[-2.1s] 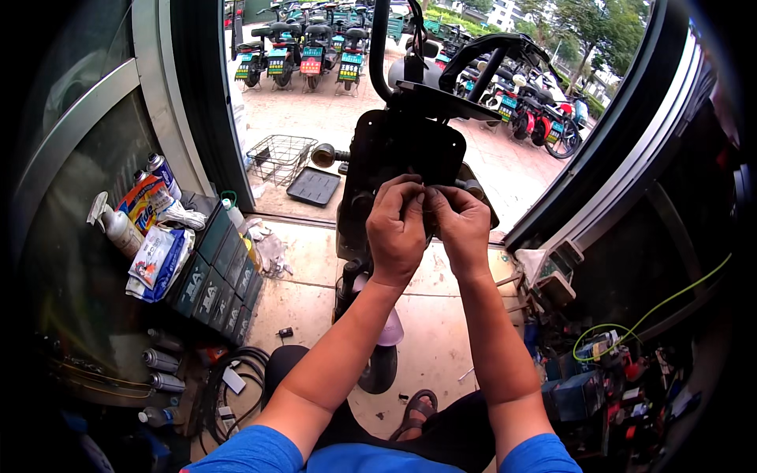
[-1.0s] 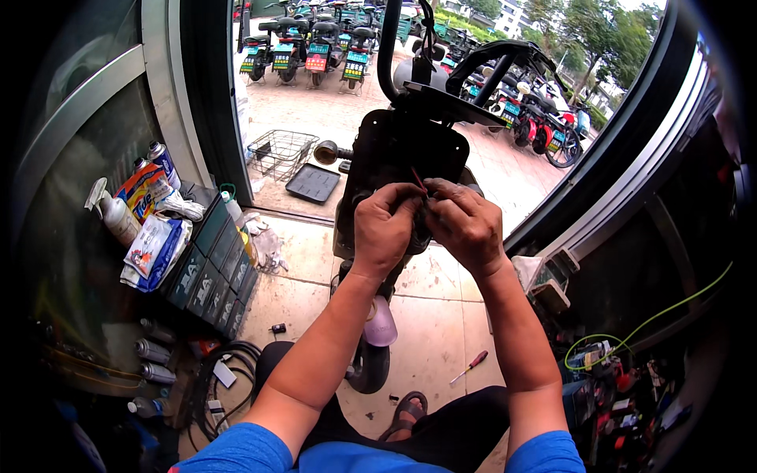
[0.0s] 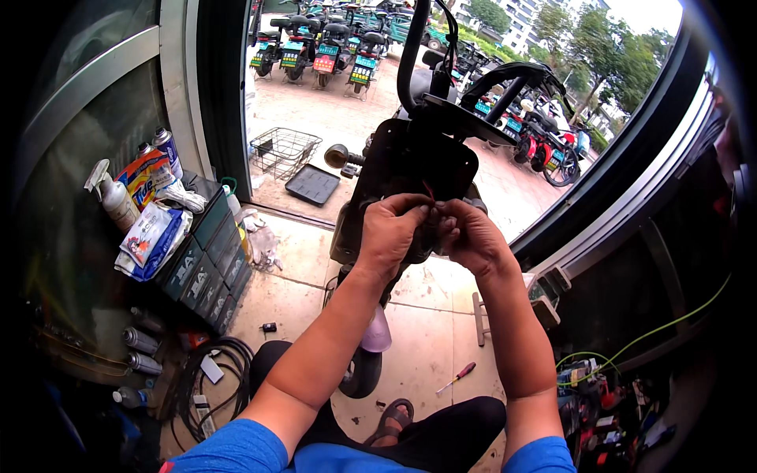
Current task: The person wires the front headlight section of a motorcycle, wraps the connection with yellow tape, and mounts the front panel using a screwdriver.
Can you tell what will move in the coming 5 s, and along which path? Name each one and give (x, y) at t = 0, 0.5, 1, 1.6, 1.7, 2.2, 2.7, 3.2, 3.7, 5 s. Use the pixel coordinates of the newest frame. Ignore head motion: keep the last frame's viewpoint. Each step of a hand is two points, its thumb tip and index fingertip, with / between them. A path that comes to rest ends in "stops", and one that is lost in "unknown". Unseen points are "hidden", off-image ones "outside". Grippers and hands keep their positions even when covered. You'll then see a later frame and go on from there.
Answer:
red headlight wires: (431, 194) (433, 194) (430, 193) (430, 193) (433, 193) (429, 194) (430, 194) (427, 193) (426, 198) (416, 190)
right hand: (443, 201)/(437, 205) (448, 213)/(447, 201) (449, 213)/(451, 199) (449, 212)/(450, 201) (447, 213)/(449, 203) (444, 215)/(446, 207) (446, 217)/(449, 206) (441, 216)/(444, 208) (492, 210)/(473, 218) (370, 331)/(371, 308)

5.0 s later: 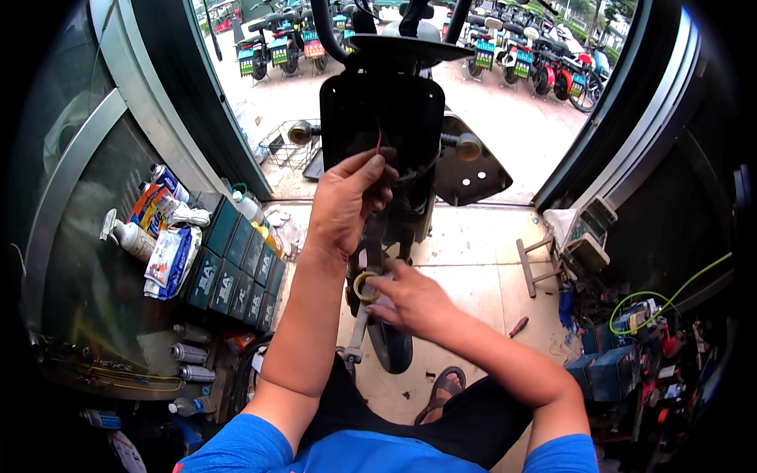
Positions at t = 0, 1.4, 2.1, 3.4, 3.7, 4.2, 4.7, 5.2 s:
yellow tape roll: (368, 286) (396, 167) (394, 163) (373, 150) (366, 157) (377, 154) (387, 152) (397, 155)
left hand: (378, 159)/(389, 153) (378, 163)/(387, 164) (383, 165)/(388, 164) (392, 164)/(394, 159) (383, 160)/(374, 154) (374, 164)/(362, 151) (378, 162)/(368, 150) (395, 158)/(395, 155)
right hand: (377, 306)/(375, 281) (423, 175)/(424, 171) (427, 174)/(420, 164) (395, 140)/(395, 140) (379, 151)/(395, 143) (370, 148)/(401, 148) (392, 166)/(426, 160) (396, 159)/(417, 159)

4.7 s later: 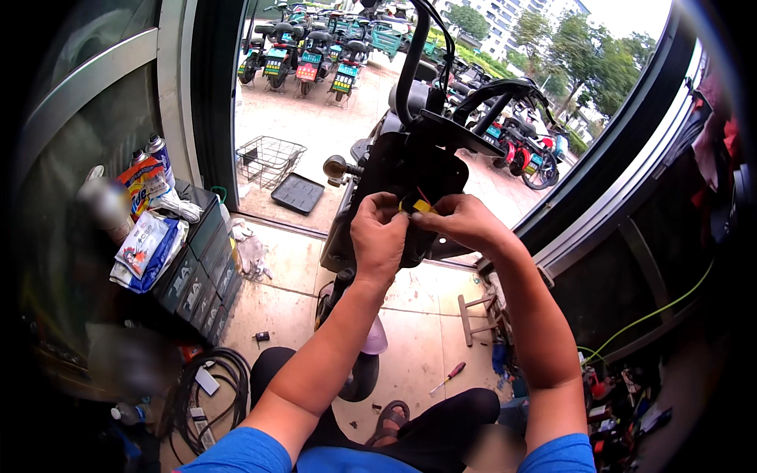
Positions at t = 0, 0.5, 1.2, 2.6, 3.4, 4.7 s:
yellow tape roll: (422, 207) (437, 213) (415, 212) (430, 212) (416, 213) (429, 215)
red headlight wires: (420, 195) (419, 200) (418, 196) (421, 198) (417, 196) (405, 203)
left hand: (404, 212)/(395, 198) (421, 213)/(419, 209) (416, 217)/(406, 197) (418, 211)/(408, 194) (427, 216)/(413, 200) (410, 212)/(406, 198)
right hand: (418, 219)/(436, 218) (428, 215)/(435, 217) (428, 216)/(421, 213) (429, 220)/(434, 218) (427, 215)/(419, 212) (419, 200)/(432, 210)

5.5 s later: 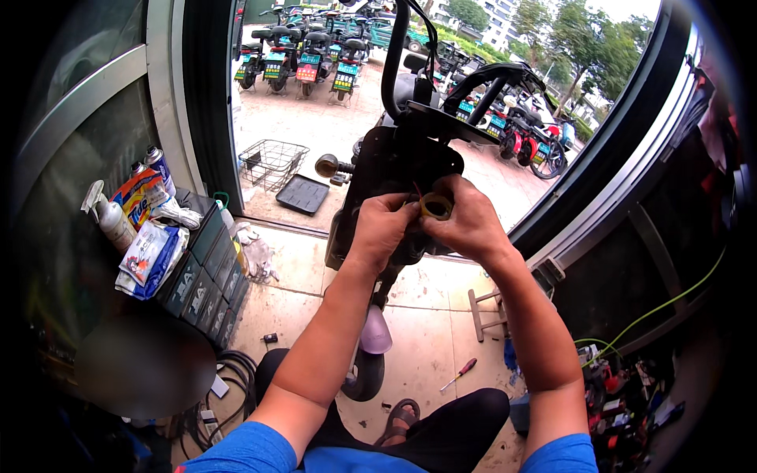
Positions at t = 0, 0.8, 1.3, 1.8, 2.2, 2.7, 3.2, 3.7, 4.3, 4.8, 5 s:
yellow tape roll: (435, 207) (430, 216) (519, 317) (455, 421) (449, 428) (456, 423) (505, 434) (505, 434) hidden hidden hidden
small pliers: hidden hidden hidden hidden (447, 437) (459, 436) (503, 446) (503, 446) hidden hidden hidden
left hand: (419, 203)/(423, 202) (417, 201)/(422, 206) (404, 200)/(414, 203) (385, 189)/(392, 193) (288, 190)/(294, 175) (217, 263)/(213, 257) (230, 285)/(224, 279) (267, 317)/(267, 314) (350, 352)/(335, 330) (357, 282)/(357, 276) (354, 281)/(355, 275)
right hand: (429, 215)/(438, 200) (415, 228)/(425, 214) (405, 323)/(394, 297) (458, 400)/(455, 402) (427, 432)/(431, 431) (422, 438)/(437, 421) (464, 426)/(479, 413) (455, 421)/(464, 414) (480, 349)/(478, 342) (446, 313)/(434, 324) (430, 323)/(421, 327)

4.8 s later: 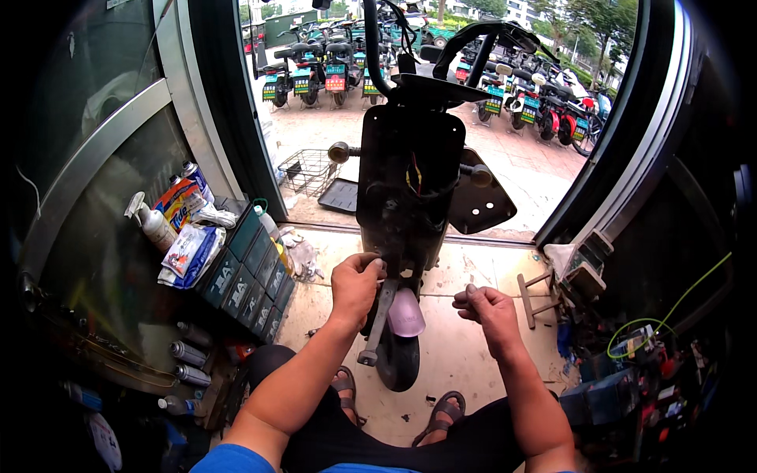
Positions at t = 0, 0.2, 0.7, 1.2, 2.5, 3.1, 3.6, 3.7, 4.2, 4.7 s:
left hand: (381, 260)/(382, 257) (377, 260)/(380, 255) (382, 258)/(385, 254) (384, 256)/(388, 252) (376, 230)/(380, 226) (379, 232)/(383, 227) (369, 230)/(375, 225) (367, 228)/(371, 224) (384, 140)/(343, 117) (411, 117)/(374, 100)
right hand: (472, 286)/(462, 300) (459, 300)/(451, 306) (443, 308)/(441, 305) (449, 310)/(447, 308) (425, 135)/(442, 136) (431, 134)/(441, 132) (424, 136)/(438, 135) (423, 135)/(437, 134) (425, 138)/(431, 135) (425, 139)/(429, 134)

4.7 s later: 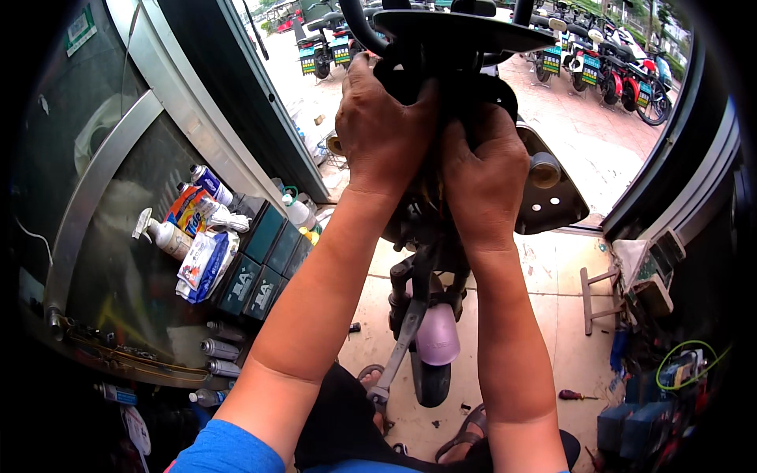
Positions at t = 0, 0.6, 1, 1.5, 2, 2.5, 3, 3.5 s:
black front panel: (435, 142) (447, 142) (447, 142) (450, 140) (452, 136) (449, 137) (446, 137) (441, 133)
left hand: (432, 83)/(376, 64) (418, 88)/(387, 67) (424, 89)/(381, 60) (424, 92)/(385, 62) stops
right hand: (453, 117)/(462, 108) (452, 119)/(462, 105) (449, 119)/(459, 99) (447, 119)/(450, 104) (465, 128)/(459, 116) (482, 129)/(486, 122) (497, 135)/(503, 114) (478, 118)/(488, 93)

